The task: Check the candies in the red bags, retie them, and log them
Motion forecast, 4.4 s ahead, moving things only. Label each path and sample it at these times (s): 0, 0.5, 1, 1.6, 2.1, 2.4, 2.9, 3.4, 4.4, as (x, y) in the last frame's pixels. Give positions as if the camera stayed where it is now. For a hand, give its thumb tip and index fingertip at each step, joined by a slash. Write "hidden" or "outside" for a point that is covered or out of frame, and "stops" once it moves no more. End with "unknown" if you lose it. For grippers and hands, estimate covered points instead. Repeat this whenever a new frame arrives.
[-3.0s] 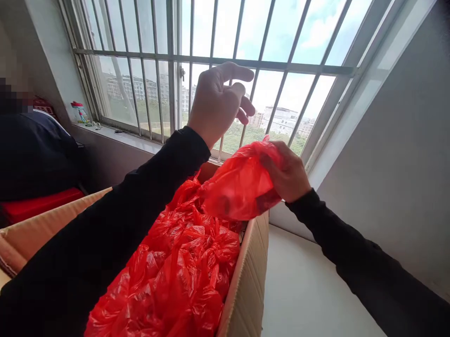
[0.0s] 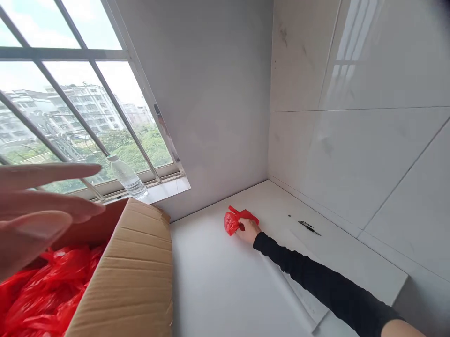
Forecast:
red plastic bag of wrapped candies: (238, 221) (249, 297) outside outside outside outside outside outside outside
right hand: (233, 227)/(235, 226) (266, 282)/(255, 277) (276, 298)/(278, 298) (300, 294)/(297, 288) (305, 282)/(301, 274) outside outside/(289, 330) (312, 331)/(310, 336) (307, 327)/(292, 326)

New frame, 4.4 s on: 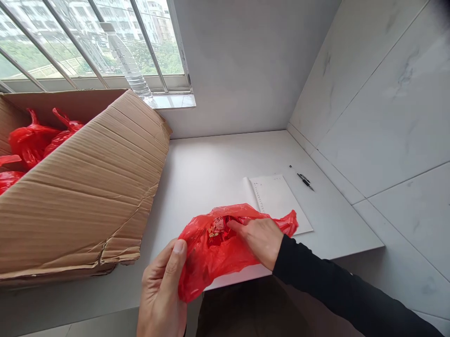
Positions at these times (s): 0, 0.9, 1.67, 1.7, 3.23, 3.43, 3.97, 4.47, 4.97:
red plastic bag of wrapped candies: (221, 245) (221, 248) (218, 253) (218, 253) (225, 257) (228, 258) (229, 260) (225, 261) (223, 261)
left hand: (188, 245)/(194, 239) (184, 258)/(190, 248) (180, 270)/(188, 253) (180, 269)/(188, 252) (184, 264)/(189, 252) (185, 268)/(196, 257) (188, 272)/(198, 254) (186, 268)/(196, 246) (185, 266)/(193, 241)
right hand: (249, 232)/(237, 228) (236, 234)/(236, 230) (235, 227)/(245, 236) (235, 228)/(243, 235) (253, 251)/(245, 251) (252, 255)/(242, 255) (249, 261)/(233, 254) (244, 267)/(226, 254) (244, 243)/(237, 230)

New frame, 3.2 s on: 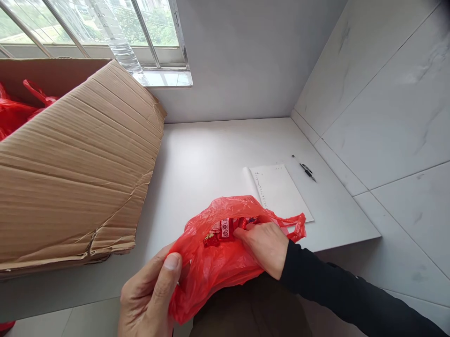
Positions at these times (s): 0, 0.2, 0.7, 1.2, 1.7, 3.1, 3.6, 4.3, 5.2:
red plastic bag of wrapped candies: (224, 247) (226, 248) (227, 250) (223, 251) (221, 251) (222, 249) (226, 252) (231, 263) (231, 248)
left hand: (179, 258)/(185, 244) (181, 262)/(193, 248) (183, 265)/(195, 245) (182, 261)/(192, 238) (181, 260)/(189, 233) (160, 284)/(157, 267) unknown
right hand: (251, 240)/(243, 240) (250, 244)/(240, 244) (247, 250)/(230, 243) (242, 256)/(224, 243) (242, 232)/(235, 219) (328, 238)/(316, 227) (316, 247)/(301, 217) (338, 196)/(321, 182) (244, 170)/(225, 167)

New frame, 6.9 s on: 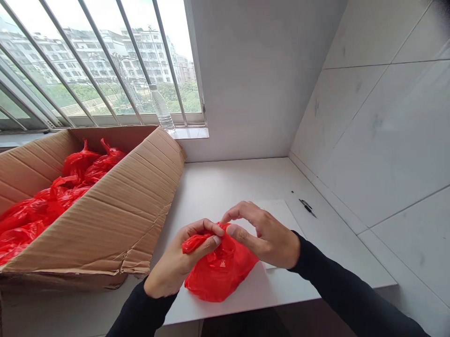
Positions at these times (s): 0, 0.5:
left hand: (221, 237)/(223, 238) (204, 239)/(222, 218)
right hand: (228, 231)/(221, 229) (219, 237)/(217, 239)

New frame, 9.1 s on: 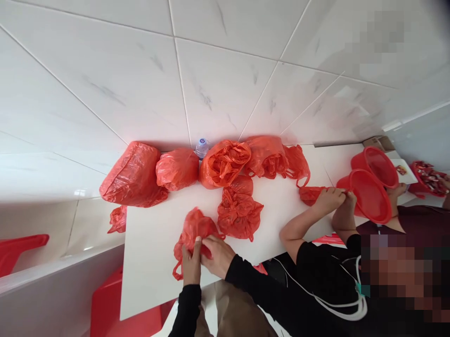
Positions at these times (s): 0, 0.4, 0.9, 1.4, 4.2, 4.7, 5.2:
small red bag with loop handles: (197, 234) (184, 248) (195, 243) (219, 230) hidden hidden hidden
small crumpled red candy bag: (239, 213) (234, 225) (239, 233) (246, 245) hidden hidden hidden
small tied red candy bag: (241, 184) (241, 184) (233, 201) (247, 214) hidden hidden hidden
left hand: (197, 240)/(195, 240) (185, 256)/(176, 256) (211, 251)/(209, 244) (239, 238)/(234, 232) unknown
right hand: (205, 247)/(203, 237) (239, 227)/(233, 219) (239, 198)/(241, 193) (253, 211)/(255, 211) unknown

